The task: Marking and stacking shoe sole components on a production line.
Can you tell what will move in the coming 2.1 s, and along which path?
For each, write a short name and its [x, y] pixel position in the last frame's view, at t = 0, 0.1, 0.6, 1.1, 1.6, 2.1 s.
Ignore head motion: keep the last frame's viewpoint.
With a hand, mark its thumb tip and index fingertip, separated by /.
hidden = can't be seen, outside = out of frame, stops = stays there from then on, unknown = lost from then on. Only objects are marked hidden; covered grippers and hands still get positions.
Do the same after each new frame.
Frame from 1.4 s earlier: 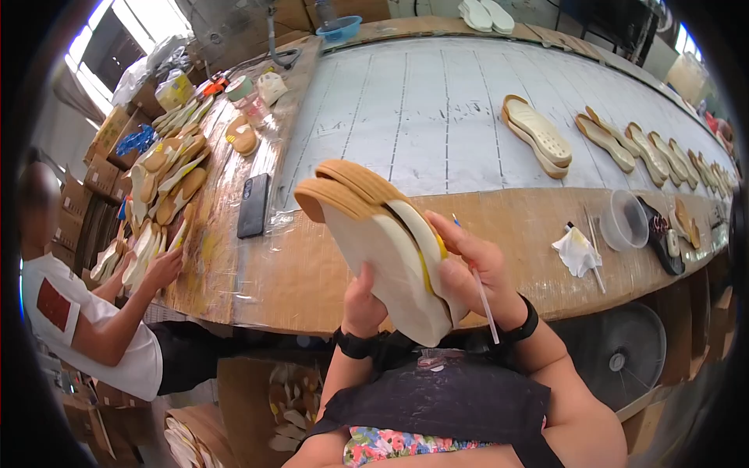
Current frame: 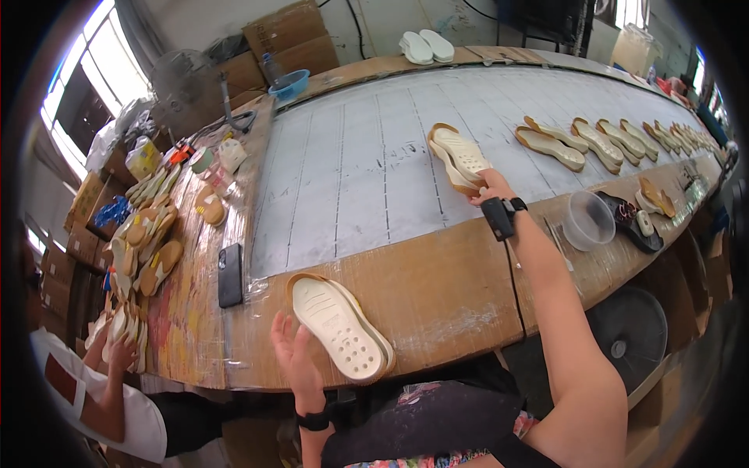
pair of white and tan shoe soles: [460, 158] [429, 160] [313, 293] [317, 315] [359, 319] [339, 323]
thin marking pen with blue tip: hidden hidden [387, 313] [424, 349] [440, 312] [397, 336]
left hand: [303, 329]/[282, 312] [318, 316]/[302, 294] [285, 289]/[306, 262] [292, 302]/[317, 280] [352, 324]/[361, 299] [324, 324]/[312, 310]
right hand: [474, 173]/[473, 172] [460, 178]/[456, 177] [357, 325]/[346, 243] [396, 352]/[373, 298] [388, 296]/[365, 263] [373, 329]/[365, 308]

